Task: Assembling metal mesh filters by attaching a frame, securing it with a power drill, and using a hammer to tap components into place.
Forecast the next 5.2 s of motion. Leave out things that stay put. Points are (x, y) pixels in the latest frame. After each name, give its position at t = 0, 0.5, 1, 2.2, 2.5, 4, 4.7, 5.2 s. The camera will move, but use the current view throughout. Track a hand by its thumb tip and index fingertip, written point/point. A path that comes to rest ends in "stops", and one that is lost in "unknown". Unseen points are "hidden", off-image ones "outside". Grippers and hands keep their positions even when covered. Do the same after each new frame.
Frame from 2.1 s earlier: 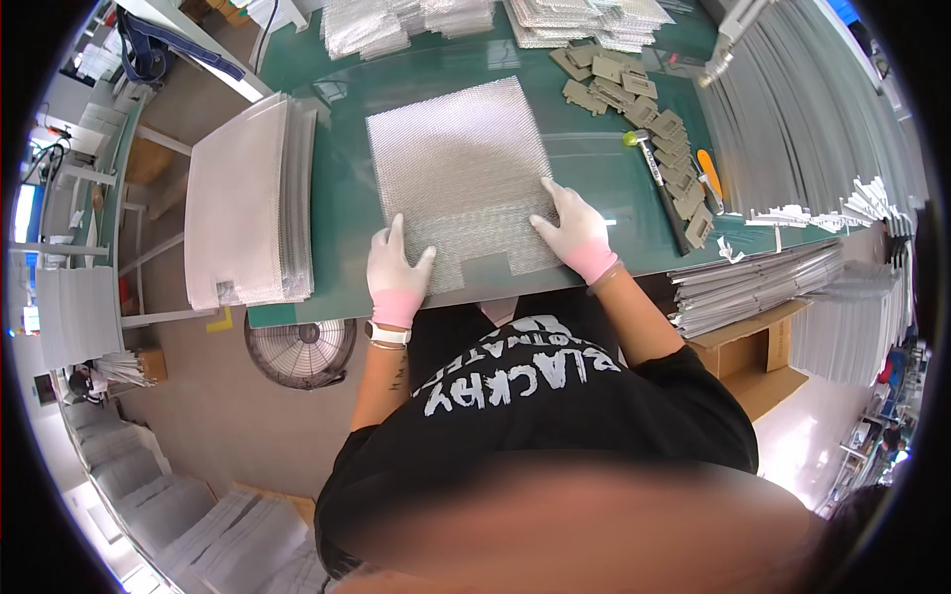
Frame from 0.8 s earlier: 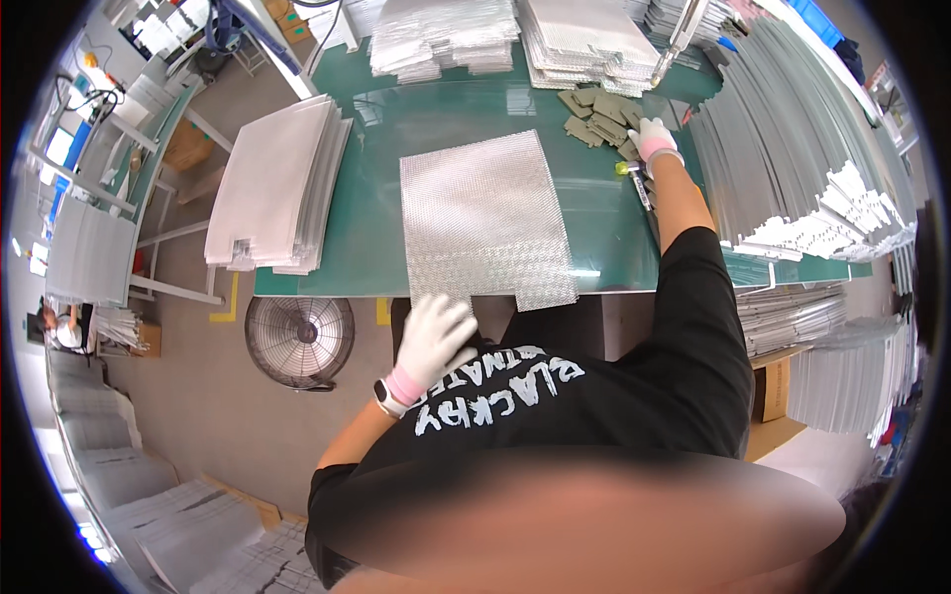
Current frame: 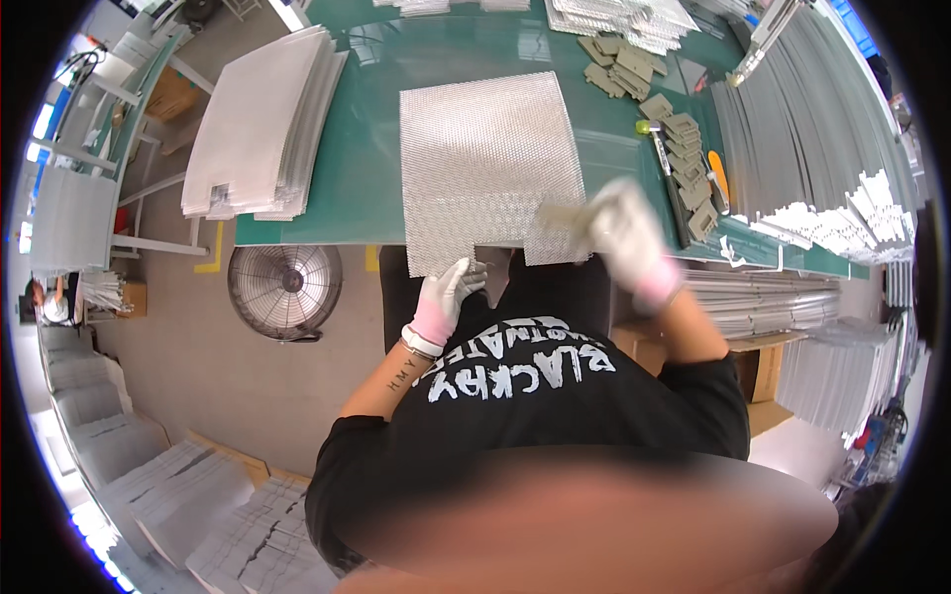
silver metal mesh sheet: (492, 171) (498, 176) (494, 175) (498, 175) (515, 172) (538, 134) (515, 135) (515, 135)
olive plastic latch plate: (562, 221) (506, 276) (497, 279) (496, 267) (502, 267) hidden (502, 205) (502, 205)
bendable aluminum frame strip: hidden hidden hidden hidden hidden (760, 303) (699, 275) (551, 322)
left hand: (464, 262)/(479, 265) (469, 283)/(485, 273) (486, 279)/(490, 295) (487, 281)/(505, 282) (512, 246)/(526, 218) (526, 227)/(537, 176) (611, 282)/(607, 263) (293, 228)/(348, 239)
right hand: (598, 215)/(599, 205) (515, 273)/(512, 276) (537, 261)/(522, 271) (528, 263)/(520, 262) (510, 265)/(491, 279) (669, 283)/(668, 276) (541, 299)/(551, 290) (770, 307)/(756, 293)

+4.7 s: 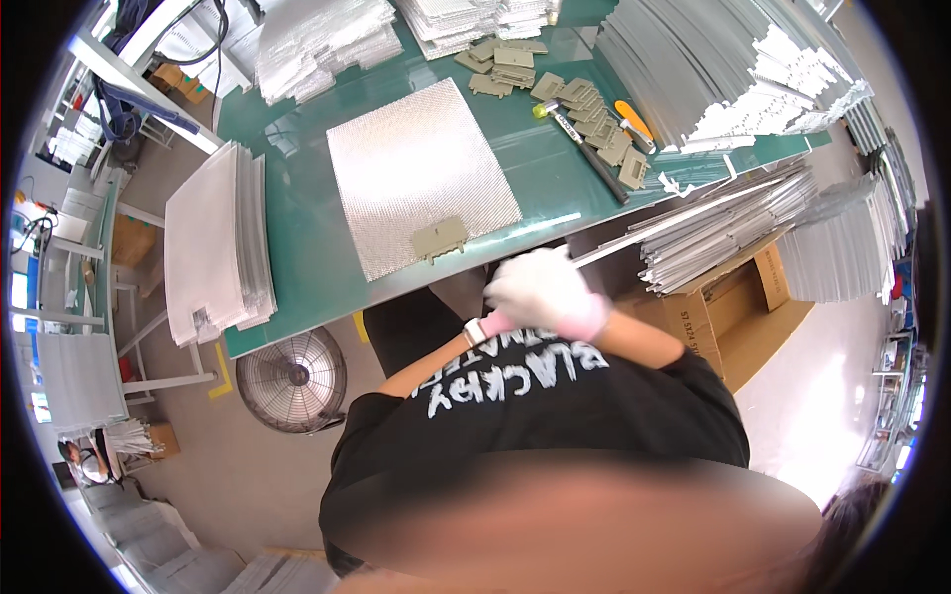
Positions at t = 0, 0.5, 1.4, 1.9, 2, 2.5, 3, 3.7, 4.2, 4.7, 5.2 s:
silver metal mesh sheet: (419, 175) (419, 175) (426, 168) (401, 146) (400, 144) (402, 155) (413, 146) (372, 6) outside (414, 118) (421, 158)
olive plastic latch plate: (438, 238) (438, 238) (415, 241) (407, 201) (407, 197) (420, 208) (447, 208) (406, 152) (412, 133) (436, 210) (440, 224)
bendable aluminum frame strip: (654, 227) (527, 319) (553, 268) (533, 272) (532, 274) (546, 256) (559, 255) (555, 216) (536, 189) stops
left hand: (579, 267)/(569, 252) (275, 311)/(326, 308) (471, 223)/(492, 212) (463, 169)/(477, 163) (488, 181)/(482, 174) (468, 220)/(486, 206) (369, 236)/(351, 199) (275, 185)/(265, 157) (305, 177)/(290, 162) (293, 191)/(274, 161) (320, 215)/(300, 190)
right hand: (514, 303)/(520, 293) (734, 227)/(715, 220) (539, 232)/(542, 193) (513, 218)/(501, 192) (508, 226)/(501, 197) (477, 172)/(478, 172) (520, 171)/(513, 165) (536, 84)/(557, 112) (523, 89)/(521, 81) (538, 111)/(536, 91) (532, 147)/(532, 124)

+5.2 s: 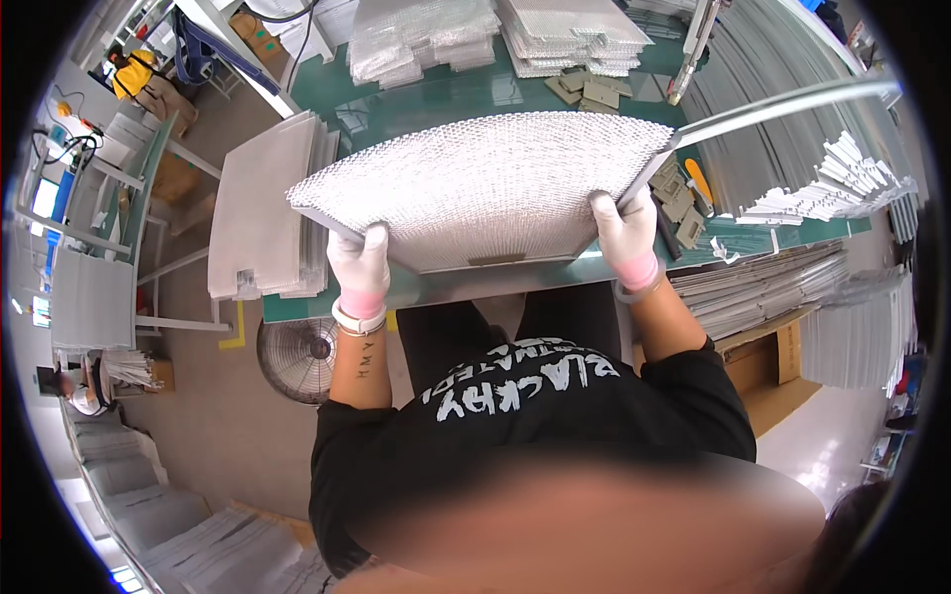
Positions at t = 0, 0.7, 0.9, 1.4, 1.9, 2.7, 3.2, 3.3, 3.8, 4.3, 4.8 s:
silver metal mesh sheet: (487, 193) (492, 195) (487, 203) (521, 315) (524, 346) (491, 200) (524, 340) (523, 341) (513, 337) (497, 227) (484, 197)
olive plastic latch plate: (496, 258) (498, 259) (493, 261) (492, 248) hidden hidden (487, 254) (487, 255) (487, 248) (487, 239) (487, 226)
bendable aluminum frame strip: (591, 238) (618, 215) (607, 221) (605, 249) (601, 269) (625, 169) (599, 259) (599, 260) (598, 259) (639, 198) (600, 188)
left hand: (376, 226)/(357, 197) (438, 267)/(393, 236) (339, 225)/(330, 187) (355, 384)/(416, 368) (524, 286)/(542, 248) (370, 232)/(371, 227) (434, 303)/(450, 277) (425, 299)/(439, 275) (499, 276)/(518, 255) (298, 322)/(332, 247) (354, 230)/(348, 220)
right hand: (593, 192)/(595, 167) (569, 253)/(590, 206) (645, 149)/(630, 126) (661, 318)/(648, 303) (669, 364)/(654, 344) (613, 155)/(603, 150) (668, 344)/(641, 326) (674, 345)/(645, 322) (647, 341)/(645, 311) (620, 193)/(618, 190) (620, 157)/(608, 149)

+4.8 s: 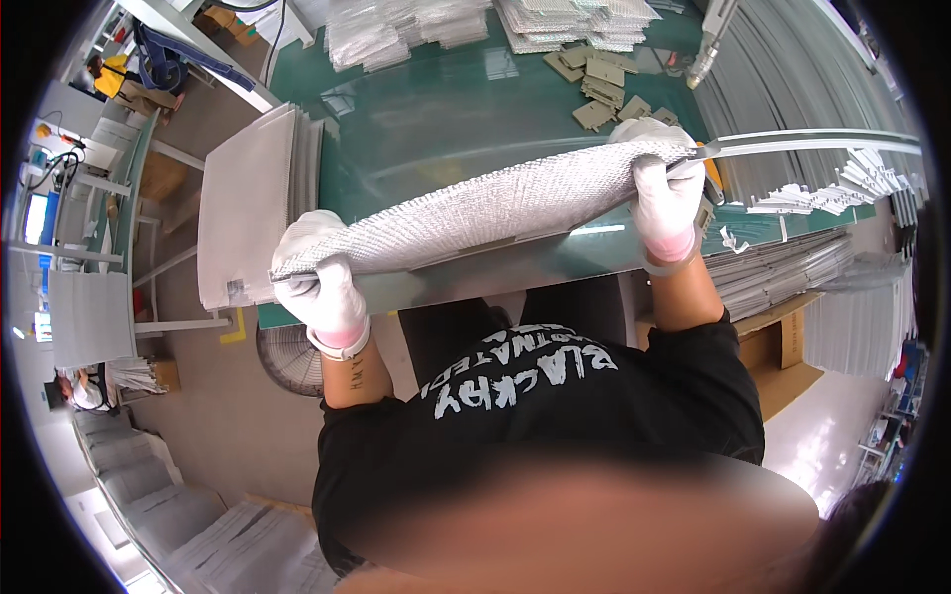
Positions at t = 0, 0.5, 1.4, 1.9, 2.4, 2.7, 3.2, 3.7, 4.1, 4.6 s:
silver metal mesh sheet: (483, 211) (518, 328) (521, 345) (496, 280) (464, 196) (471, 198) (483, 218) (517, 341) (517, 341) (496, 303)
olive plastic latch plate: (487, 245) (486, 246) (484, 256) (469, 256) (474, 250) (481, 252) (485, 259) (483, 252) (487, 251) (472, 241)
bendable aluminum frame strip: (617, 200) (603, 243) (600, 255) (628, 234) (596, 212) (598, 215) (615, 224) (604, 254) (609, 254) (594, 236)
left hand: (337, 256)/(330, 241) (429, 361)/(459, 308) (429, 309)/(461, 275) (370, 395)/(374, 342) (322, 206)/(315, 193) (304, 202)/(304, 190) (341, 231)/(346, 227) (426, 309)/(429, 285) (410, 286)/(415, 273) (374, 390)/(382, 355)
right hand: (638, 159)/(623, 147) (660, 324)/(645, 311) (646, 338)/(649, 328) (629, 223)/(623, 208) (616, 141)/(606, 132) (611, 143)/(606, 133) (648, 168)/(638, 160) (703, 361)/(645, 333) (714, 371)/(652, 340) (658, 285)/(646, 266)

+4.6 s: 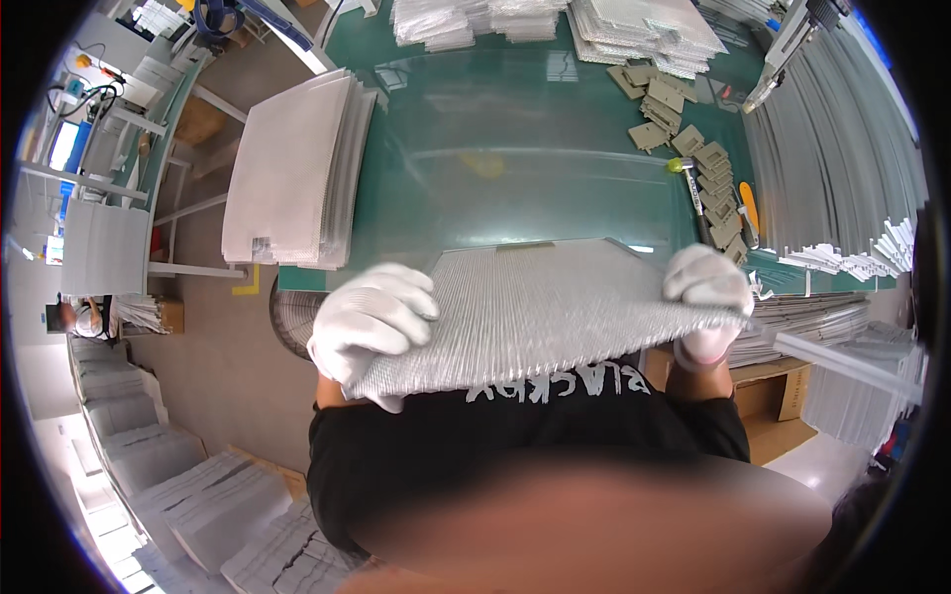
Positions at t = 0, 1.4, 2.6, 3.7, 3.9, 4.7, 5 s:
silver metal mesh sheet: (538, 312) (550, 275) (545, 327) (521, 223) (544, 220) (563, 323) (561, 326)
olive plastic latch plate: (525, 245) hidden (527, 240) (525, 254) (543, 251) (565, 252) (558, 243)
bendable aluminum frame strip: (646, 263) (660, 245) (651, 263) (659, 258) (674, 257) (683, 331) (684, 327)
left hand: (395, 378)/(410, 344) (416, 347)/(442, 300) (441, 254)/(445, 248) (344, 203)/(351, 197) (369, 211)/(372, 197) (388, 353)/(383, 337) (395, 401)/(399, 366)
right hand: (696, 322)/(685, 300) (720, 251)/(700, 236) (697, 329)/(691, 323) (694, 222)/(679, 203) (701, 227)/(689, 212) (743, 198)/(751, 193) (741, 191)/(748, 184)

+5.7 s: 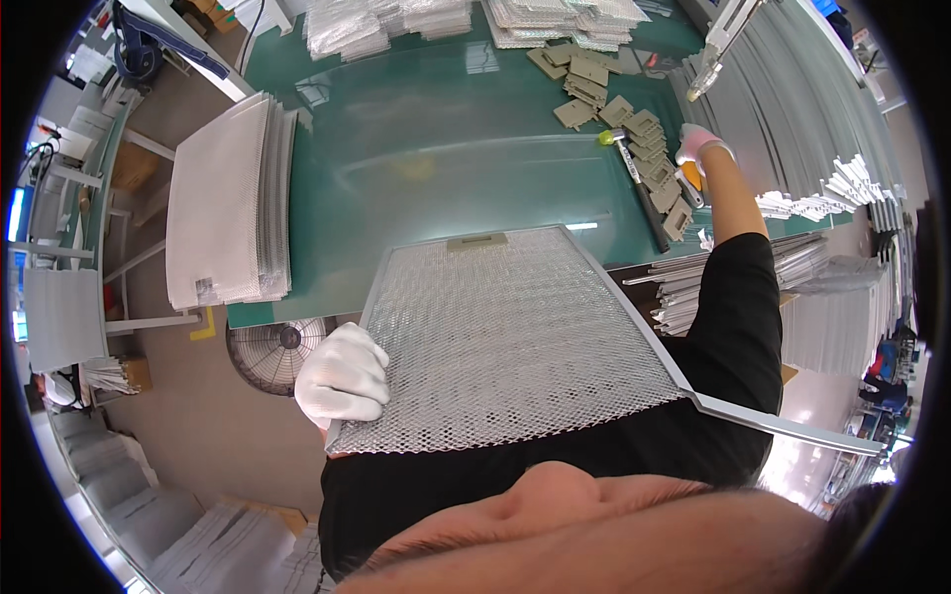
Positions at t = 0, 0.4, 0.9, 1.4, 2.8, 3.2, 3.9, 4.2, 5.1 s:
silver metal mesh sheet: (498, 330) (501, 326) (510, 317) (505, 325) (517, 317) (503, 309) (486, 274) (468, 187) (479, 160)
olive plastic latch plate: (477, 241) (483, 235) (488, 223) (485, 225) hidden hidden (465, 227) (467, 229) (498, 229)
bendable aluminum frame strip: (621, 301) (625, 294) (628, 289) (624, 296) (653, 290) (650, 281) (627, 235) (619, 186) (613, 183)
orange plastic scraper: hidden hidden hidden (690, 171) (392, 230) (387, 232) (570, 156) hidden hidden
left hand: (362, 435)/(372, 404) (359, 444)/(375, 404) (364, 436)/(376, 393) (355, 426)/(368, 399) (384, 418)/(390, 386) (375, 422)/(389, 381) (356, 339)/(361, 310) (315, 216)/(320, 201) (314, 155)/(314, 149)
right hand: (682, 159)/(680, 137) (682, 153)/(682, 139) (682, 149)/(681, 145) (692, 151)/(691, 140) (404, 232)/(415, 225) (401, 237)/(415, 230) (563, 126)/(564, 105) (687, 160)/(658, 101) (619, 104)/(690, 41)

